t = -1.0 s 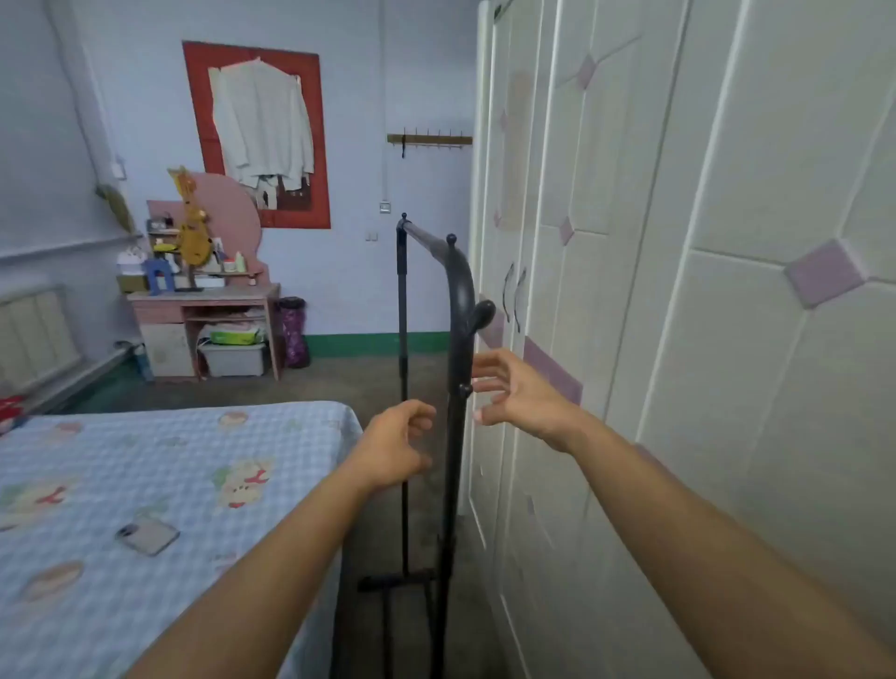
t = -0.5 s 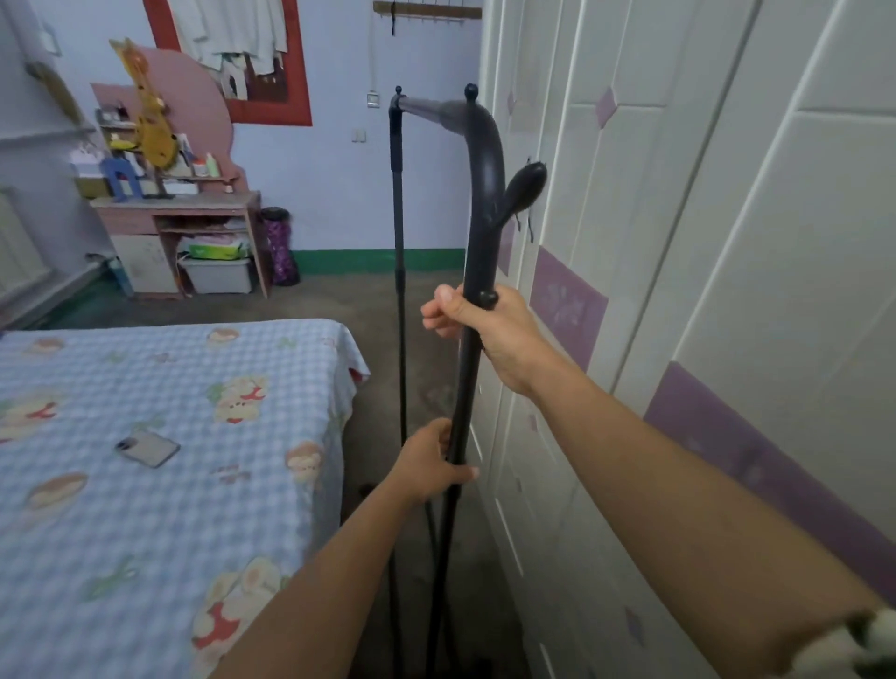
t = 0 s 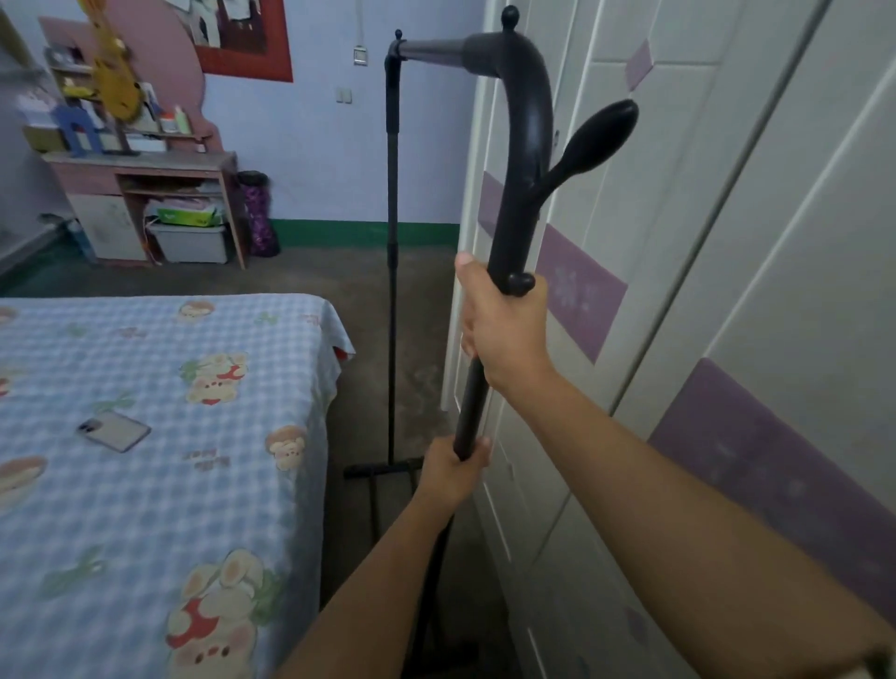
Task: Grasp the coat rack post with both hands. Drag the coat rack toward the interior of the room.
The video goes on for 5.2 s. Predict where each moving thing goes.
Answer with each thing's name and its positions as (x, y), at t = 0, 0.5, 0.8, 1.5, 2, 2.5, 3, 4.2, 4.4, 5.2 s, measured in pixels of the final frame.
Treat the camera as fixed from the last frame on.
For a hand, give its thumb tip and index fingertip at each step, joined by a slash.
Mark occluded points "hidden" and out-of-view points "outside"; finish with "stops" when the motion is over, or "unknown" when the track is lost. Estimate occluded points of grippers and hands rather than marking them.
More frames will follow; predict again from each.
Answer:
black metal coat rack: (473, 399) (445, 355) (436, 311) (410, 243) (394, 209) (392, 184) (391, 164) (403, 138) (407, 136) (420, 129)
left hand: (489, 439)/(485, 465) (463, 397)/(459, 420) (452, 355)/(449, 374) (426, 280)/(424, 294) (408, 242)/(405, 252) (403, 214)/(399, 221) (401, 193)/(397, 194) (412, 164)/(408, 164) (415, 160)/(412, 161) (427, 150)/(423, 150)
right hand: (460, 258)/(476, 288) (429, 230)/(439, 256) (419, 202)/(430, 223) (396, 159)/(405, 172) (383, 138)/(388, 145) (383, 125)/(389, 129) (382, 112)/(388, 118) (400, 97)/(400, 100) (404, 96)/(404, 98) (418, 93)/(418, 96)

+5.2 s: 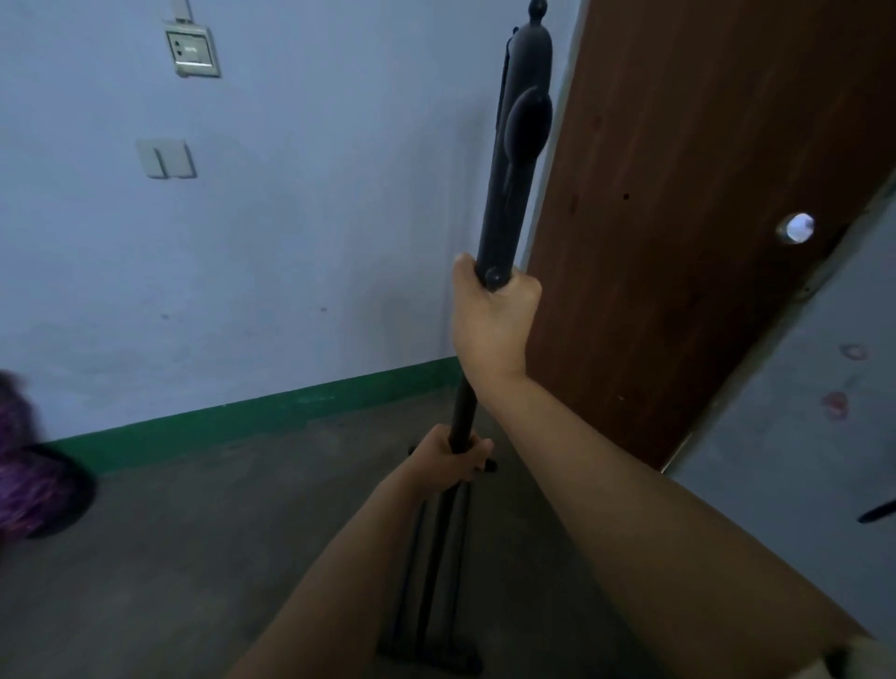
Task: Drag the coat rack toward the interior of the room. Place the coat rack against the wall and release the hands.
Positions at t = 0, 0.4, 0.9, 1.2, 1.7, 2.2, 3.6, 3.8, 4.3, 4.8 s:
black metal coat rack: (466, 399) (473, 330) (450, 272) (435, 256) (424, 243) (422, 253) (305, 217) (295, 210) (278, 196) (266, 193)
left hand: (488, 449)/(480, 464) (493, 379)/(481, 394) (466, 327)/(458, 329) (454, 308)/(442, 311) (444, 297)/(433, 303) (436, 310)/(428, 313) (326, 273)/(319, 267) (316, 267)/(310, 261) (299, 248)/(295, 244) (287, 242)/(284, 237)
right hand: (460, 264)/(467, 295) (470, 208)/(476, 228) (447, 172)/(446, 185) (433, 160)/(431, 173) (409, 153)/(416, 168) (395, 163)/(421, 179) (273, 132)/(289, 140) (262, 125)/(278, 134) (245, 116)/(261, 123) (233, 112)/(245, 119)

